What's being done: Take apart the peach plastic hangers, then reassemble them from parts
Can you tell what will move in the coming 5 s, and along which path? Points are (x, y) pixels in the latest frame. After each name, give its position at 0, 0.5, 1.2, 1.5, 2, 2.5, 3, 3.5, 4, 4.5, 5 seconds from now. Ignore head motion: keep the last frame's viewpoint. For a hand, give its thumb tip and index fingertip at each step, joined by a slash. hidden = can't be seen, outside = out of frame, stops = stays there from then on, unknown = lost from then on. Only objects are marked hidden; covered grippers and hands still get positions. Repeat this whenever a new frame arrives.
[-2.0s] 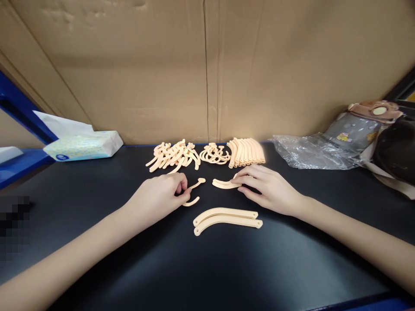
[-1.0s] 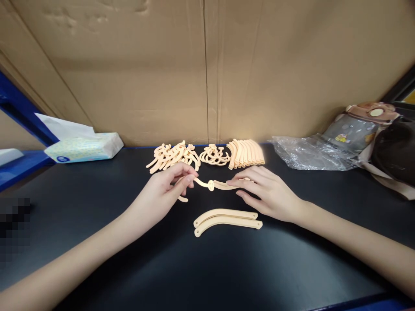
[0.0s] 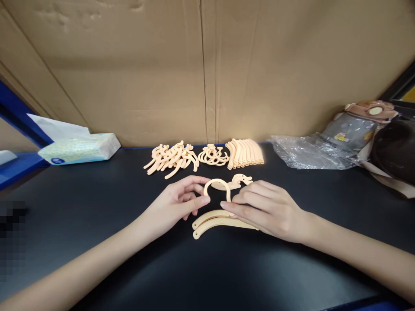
peach plastic hanger hook: (220, 183) (222, 184) (230, 172) (230, 172) (229, 175) (229, 177) (230, 176) (230, 177) (230, 174) (231, 174) (231, 181)
peach curved hanger arm: (225, 222) (225, 222) (225, 222) (225, 221) (231, 230) (227, 198) (198, 182) (171, 191) (203, 191) (210, 199) (212, 205)
left hand: (214, 197)/(213, 184) (213, 199)/(213, 187) (210, 225)/(196, 226) (212, 238)/(200, 231) (213, 227)/(205, 225) (201, 184)/(200, 185) (181, 161)/(187, 160) (179, 162)/(186, 164) (202, 195)/(205, 193) (208, 202)/(212, 200) (211, 208)/(216, 205)
right hand: (234, 214)/(225, 206) (231, 224)/(218, 197) (233, 200)/(224, 180) (243, 174)/(224, 179) (244, 179)/(222, 181) (241, 177)/(222, 185) (239, 177)/(223, 185) (232, 193)/(222, 189) (231, 195)/(228, 197) (228, 198)/(226, 196) (228, 208)/(222, 201)

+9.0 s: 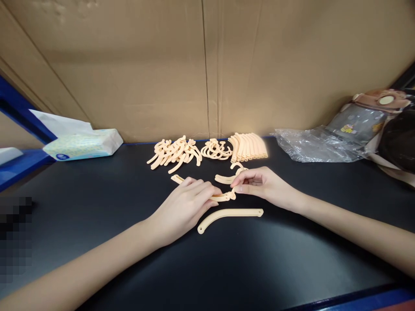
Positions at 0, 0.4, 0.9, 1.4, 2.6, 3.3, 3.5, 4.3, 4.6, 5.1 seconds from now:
peach plastic hanger hook: (241, 167) (241, 166) (241, 165) (241, 165) (237, 166) (228, 164) (222, 166) (209, 162) (213, 162) (216, 168)
peach curved hanger arm: (219, 199) (218, 197) (218, 197) (219, 197) (219, 195) (213, 208) (201, 211) (183, 219) (184, 220) (184, 224)
peach curved hanger arm: (229, 213) (229, 213) (229, 213) (229, 213) (229, 213) (229, 213) (232, 216) (238, 204) (235, 202) (235, 199)
left hand: (216, 199)/(219, 200) (215, 199)/(219, 199) (216, 199)/(219, 197) (216, 199)/(224, 195) (215, 198)/(221, 196) (230, 197)/(224, 205) (225, 192)/(221, 196) (215, 182)/(217, 187) (215, 183)/(220, 189) (217, 189)/(225, 192)
right hand: (234, 190)/(233, 191) (233, 189)/(233, 191) (232, 187)/(232, 190) (233, 185)/(233, 189) (231, 187)/(230, 190) (236, 200)/(226, 183) (233, 223)/(226, 210) (231, 210)/(235, 206) (228, 207)/(246, 209) (229, 203)/(244, 204)

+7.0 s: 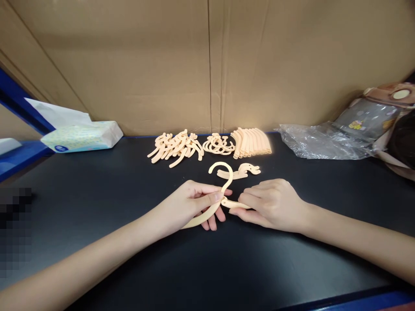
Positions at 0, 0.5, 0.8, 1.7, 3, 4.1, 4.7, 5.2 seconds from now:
peach plastic hanger hook: (228, 168) (227, 169) (228, 173) (225, 174) (226, 181) (235, 191) (237, 189) (238, 190)
peach curved hanger arm: (198, 220) (198, 221) (198, 221) (200, 220) (233, 206) (244, 206) stops
peach curved hanger arm: (239, 205) (240, 202) (243, 201) (243, 187) (233, 171) (247, 182) stops
left hand: (229, 194)/(235, 196) (228, 194)/(234, 201) (230, 196)/(224, 222) (233, 200)/(225, 215) (217, 207)/(220, 200) (219, 213)/(234, 205) (221, 217)/(236, 208) (221, 217)/(236, 208)
right hand: (233, 207)/(251, 208) (232, 206)/(251, 209) (232, 209)/(248, 206) (239, 195)/(243, 197) (247, 184)/(243, 186) (254, 165)/(252, 165) (254, 173)/(261, 171) (257, 172)/(260, 172)

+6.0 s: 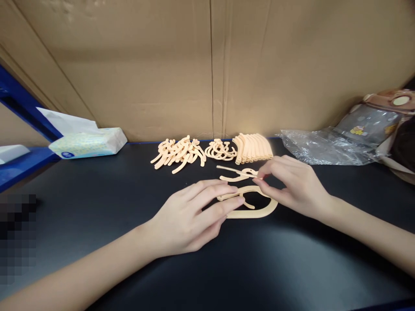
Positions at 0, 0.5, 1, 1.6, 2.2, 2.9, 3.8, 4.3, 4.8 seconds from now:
peach plastic hanger hook: (244, 200) (244, 200) (241, 194) (238, 187) (244, 175) (248, 179) (247, 180) (245, 182) (243, 184)
peach curved hanger arm: (248, 214) (243, 215) (238, 215) (232, 213) (235, 200) (240, 206) (238, 211) stops
peach curved hanger arm: (250, 188) (250, 188) (242, 190) (240, 177) (253, 167) (255, 170) (255, 170) (253, 173) (250, 178)
peach S-shaped hanger end piece: (241, 173) (227, 222) (218, 205) (210, 197) (217, 198) (220, 201) (220, 212) (222, 215) (222, 217)
left hand: (220, 213)/(242, 201) (236, 237)/(232, 216) (219, 198)/(209, 208) (219, 198)/(202, 208) (223, 203)/(211, 210) (223, 205)/(212, 214) (231, 219)/(214, 220) (228, 218)/(211, 223) (227, 217)/(210, 218)
right hand: (259, 178)/(261, 181) (246, 218)/(253, 227) (238, 224)/(242, 214) (246, 215)/(238, 208) (244, 203)/(239, 199) (241, 212)/(241, 202) (240, 217)/(239, 205) (242, 218)/(240, 210) (243, 217)/(241, 213)

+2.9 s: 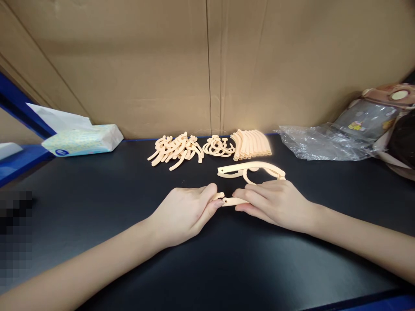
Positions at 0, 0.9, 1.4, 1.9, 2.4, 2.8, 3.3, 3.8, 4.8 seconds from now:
peach curved hanger arm: (237, 201) (235, 206) (235, 208) (233, 208) (233, 209) (233, 209) (232, 207) (233, 209) (236, 209)
peach curved hanger arm: (252, 165) (252, 165) (250, 168) (247, 173) stops
peach S-shaped hanger end piece: (217, 197) (217, 207) (219, 211) (219, 212) (217, 212) (218, 211) (217, 212) stops
left hand: (219, 200)/(208, 210) (228, 214)/(211, 215) (224, 213)/(208, 218) (224, 212)/(207, 214) (230, 224)/(208, 215) (230, 225)/(208, 214) (231, 226)/(208, 214) (231, 222)/(207, 216) (225, 216)/(211, 217)
right hand: (238, 207)/(238, 197) (237, 212)/(236, 200) (238, 213)/(237, 205) (239, 212)/(239, 208) (238, 213)/(237, 207) (238, 213)/(237, 207) (239, 210)/(239, 206) (238, 214)/(239, 208) (242, 212)/(235, 201)

